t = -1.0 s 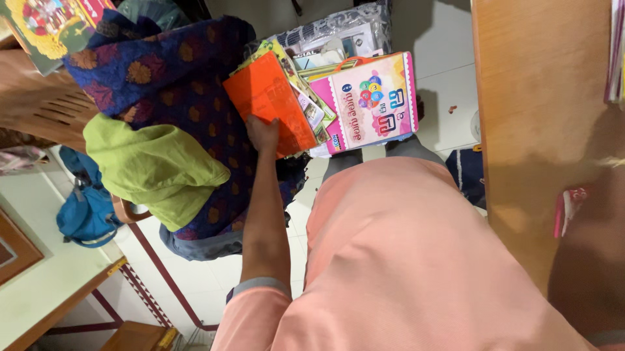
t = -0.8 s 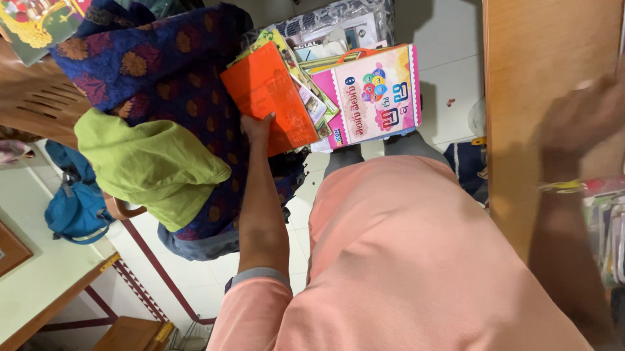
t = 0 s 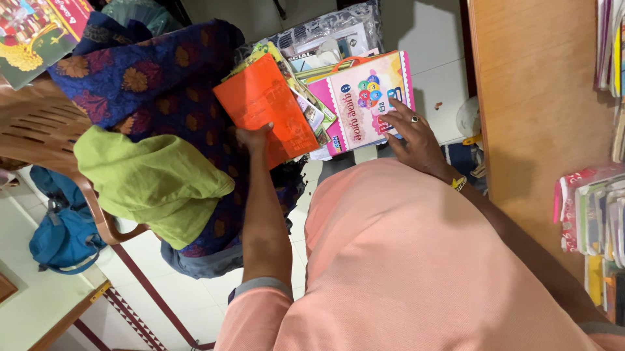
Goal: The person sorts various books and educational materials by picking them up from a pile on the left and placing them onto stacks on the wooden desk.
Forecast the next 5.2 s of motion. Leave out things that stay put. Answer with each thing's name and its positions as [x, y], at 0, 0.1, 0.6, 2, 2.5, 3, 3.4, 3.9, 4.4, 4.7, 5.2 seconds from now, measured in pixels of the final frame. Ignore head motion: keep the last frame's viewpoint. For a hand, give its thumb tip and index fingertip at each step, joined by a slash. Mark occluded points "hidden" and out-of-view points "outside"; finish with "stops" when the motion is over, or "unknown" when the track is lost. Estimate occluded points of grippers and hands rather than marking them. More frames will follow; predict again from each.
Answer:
orange book: [266, 109] [268, 109] [316, 102] hidden outside hidden hidden hidden hidden hidden hidden
pink book with balloons on the cover: [362, 103] [362, 103] [362, 103] [362, 103] [362, 103] [362, 103] [362, 103] [401, 99] [410, 103] [415, 110] [446, 96]
left hand: [269, 123]/[238, 123] [264, 122]/[231, 122] [294, 123]/[289, 101] [347, 119]/[362, 88] [345, 117]/[359, 86] [345, 123]/[350, 81] [348, 124]/[342, 75] [349, 118]/[342, 75] [348, 110]/[348, 75] [348, 117]/[339, 73] [348, 117]/[328, 71]
right hand: [389, 137]/[383, 118] [390, 136]/[383, 117] [368, 135]/[369, 102] unknown

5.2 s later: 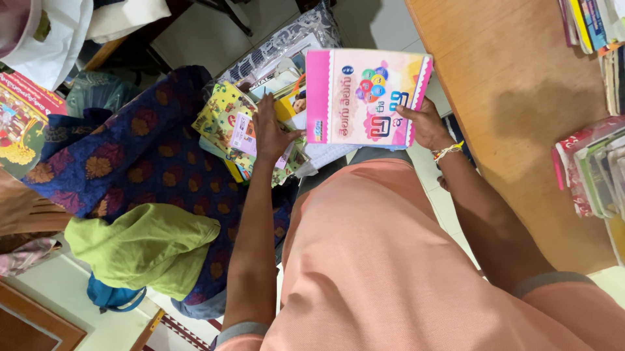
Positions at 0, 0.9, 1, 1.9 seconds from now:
pink book with balloons on the cover: [367, 98] [295, 109] [294, 110] outside
left hand: [303, 132]/[269, 95] [274, 134]/[267, 125] [265, 136]/[257, 127] [256, 141]/[254, 139]
right hand: [395, 110]/[395, 96] [330, 116]/[330, 104] [329, 114]/[329, 103] outside

